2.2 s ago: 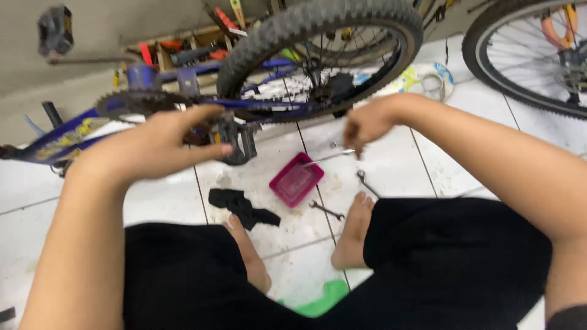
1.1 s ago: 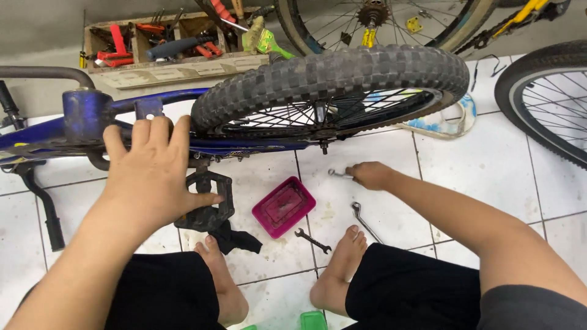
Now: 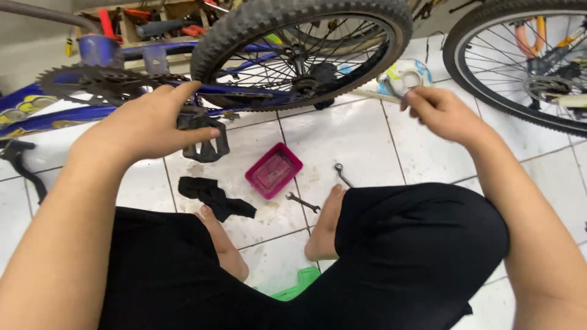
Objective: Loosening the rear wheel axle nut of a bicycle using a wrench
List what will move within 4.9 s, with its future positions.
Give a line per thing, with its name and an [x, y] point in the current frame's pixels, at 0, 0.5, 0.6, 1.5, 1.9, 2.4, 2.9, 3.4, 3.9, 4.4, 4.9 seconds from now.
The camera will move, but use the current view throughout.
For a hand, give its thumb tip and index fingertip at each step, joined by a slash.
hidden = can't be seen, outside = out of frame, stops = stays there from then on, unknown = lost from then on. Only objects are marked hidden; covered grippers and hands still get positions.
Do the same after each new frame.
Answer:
long silver ring wrench: [394, 99] [337, 109] [328, 112] [324, 130] [330, 120] [337, 114] [352, 114] [347, 106] [339, 123] [335, 130] [331, 124]
left hand: [214, 136]/[191, 91] [224, 140]/[196, 114] [221, 140]/[196, 112] [223, 141]/[206, 111] [225, 143]/[205, 119] [212, 88]/[207, 56] [218, 114]/[199, 85] [263, 126]/[266, 99] [271, 124]/[272, 92] [262, 105]/[273, 93] [267, 102]/[277, 89]
right hand: [408, 96]/[401, 104] [330, 113]/[326, 108] [326, 113]/[322, 110] [318, 125]/[318, 135] [325, 117]/[330, 122] [330, 113]/[333, 114] [364, 113]/[355, 121] [349, 109]/[345, 114] [338, 124]/[334, 121] [335, 130]/[329, 126] [331, 125]/[327, 122]

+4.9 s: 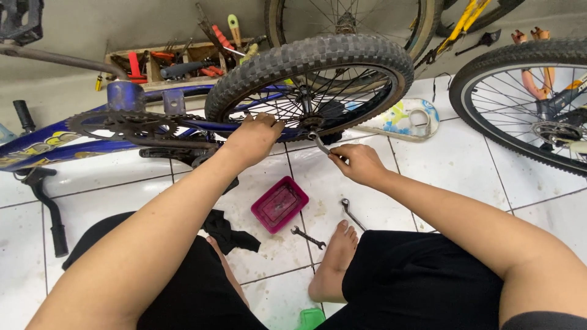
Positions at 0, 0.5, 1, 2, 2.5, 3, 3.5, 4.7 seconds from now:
long silver ring wrench: [334, 156] [343, 147] [347, 144] [350, 141] [353, 140] [354, 139] [354, 135] [361, 154]
left hand: [272, 136]/[281, 123] [277, 134]/[280, 124] [276, 138]/[278, 131] [284, 136]/[282, 133] [285, 136]/[284, 132] [286, 134]/[276, 132] [284, 135]/[278, 131] [249, 145]/[253, 138]
right hand: [334, 157]/[331, 153] [340, 148]/[340, 146] [342, 146]/[344, 143] [343, 142]/[347, 146] [343, 142]/[349, 146] [338, 138]/[354, 147] [337, 137]/[356, 141] [352, 154]/[370, 161]

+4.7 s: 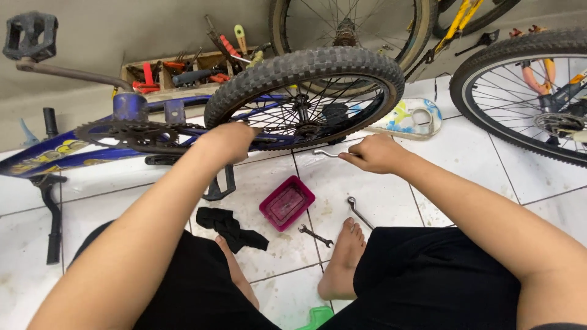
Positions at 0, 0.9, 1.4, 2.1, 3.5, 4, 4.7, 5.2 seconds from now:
long silver ring wrench: [353, 156] [349, 137] [336, 130] [354, 141] [347, 81] [352, 83] [358, 86] [359, 98]
blue bicycle: [196, 126] [195, 125] [197, 123] [198, 125] [180, 134] [190, 132] [201, 130] [202, 138]
left hand: [243, 148]/[248, 141] [257, 128]/[258, 135] [258, 125]/[261, 133] [263, 135]/[266, 124] [118, 106]/[123, 102] [12, 119]/[39, 138] [83, 129]/[83, 124] [79, 141]/[82, 138]
right hand: [344, 155]/[363, 162] [333, 138]/[353, 139] [326, 134]/[332, 137] [345, 143]/[355, 147] [356, 75]/[347, 62] unknown

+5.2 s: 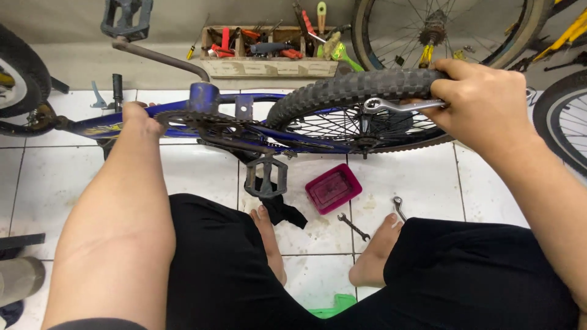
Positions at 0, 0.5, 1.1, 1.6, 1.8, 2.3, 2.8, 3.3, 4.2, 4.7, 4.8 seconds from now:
long silver ring wrench: [440, 104] [445, 101] [473, 101] [414, 161] [407, 161] [402, 154] [407, 147] [403, 157] [404, 144] [402, 152] [401, 148]
blue bicycle: [259, 122] [261, 123] [262, 112] [242, 119] [244, 118] [249, 118] [250, 114] [247, 113] [245, 110] stops
left hand: [140, 108]/[143, 105] [142, 102]/[142, 85] [161, 119]/[156, 104] [159, 121]/[159, 120] [163, 120]/[161, 118] [164, 118]/[162, 118] [161, 118]/[162, 116] [158, 120]/[158, 112] [163, 115]/[154, 117] [157, 111]/[155, 115] [157, 109]/[155, 114]
right hand: [434, 99]/[442, 90] [426, 89]/[448, 82] [433, 84]/[477, 83] [412, 167]/[415, 166] [402, 163]/[403, 163] [395, 155]/[398, 154] [402, 149]/[404, 153] [401, 158]/[407, 158] [403, 146]/[406, 142] [400, 155]/[404, 160] [396, 149]/[402, 149]

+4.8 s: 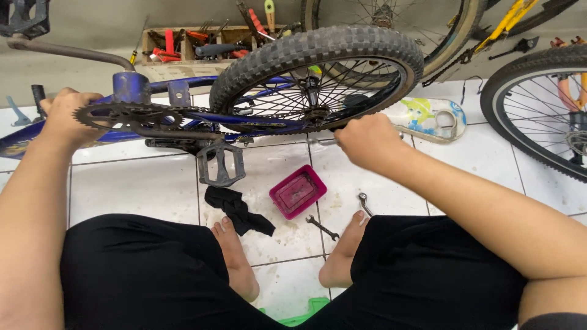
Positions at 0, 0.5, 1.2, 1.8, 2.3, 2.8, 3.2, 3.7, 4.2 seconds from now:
long silver ring wrench: [353, 138] [357, 133] [357, 131] [362, 128] [361, 129] [360, 132] [356, 125] [321, 141] [362, 129]
left hand: [103, 115]/[100, 120] [112, 108]/[102, 117] [199, 120]/[171, 46] [202, 119]/[204, 72] [199, 109]/[205, 76] [198, 110]/[208, 79] [197, 111]/[207, 78] [196, 109]/[203, 77] [195, 108]/[203, 75]
right hand: [348, 140]/[354, 139] [353, 134]/[357, 129] [354, 132]/[367, 133] [360, 128]/[362, 128] [359, 130]/[363, 130] [361, 136]/[365, 132] [366, 120]/[370, 113] [313, 148]/[316, 142] [382, 118]/[376, 113]

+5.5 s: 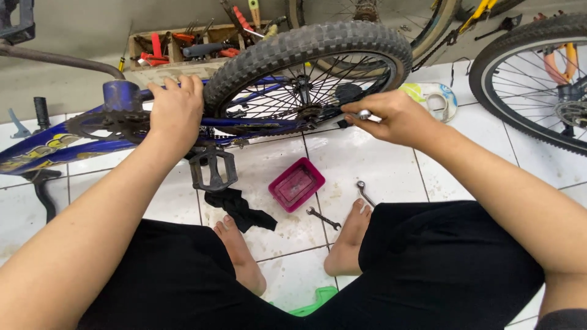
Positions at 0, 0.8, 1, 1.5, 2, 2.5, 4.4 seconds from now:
long silver ring wrench: [341, 117] [321, 135] [368, 105] [356, 132] [350, 133] [352, 121] hidden
blue bicycle: [194, 113] [197, 112] [196, 112] [193, 111] [196, 112] [198, 112] [250, 120]
left hand: [185, 108]/[190, 76] [185, 110]/[192, 76] [183, 112]/[190, 77] [181, 110]/[187, 75] [192, 121]/[190, 79] [188, 111]/[191, 79] [95, 220]/[87, 215]
right hand: [351, 118]/[345, 110] [329, 118]/[337, 119] [398, 85]/[395, 88] [356, 130]/[363, 148] [349, 137]/[356, 136] [348, 124]/[357, 122] [394, 129]/[403, 112]

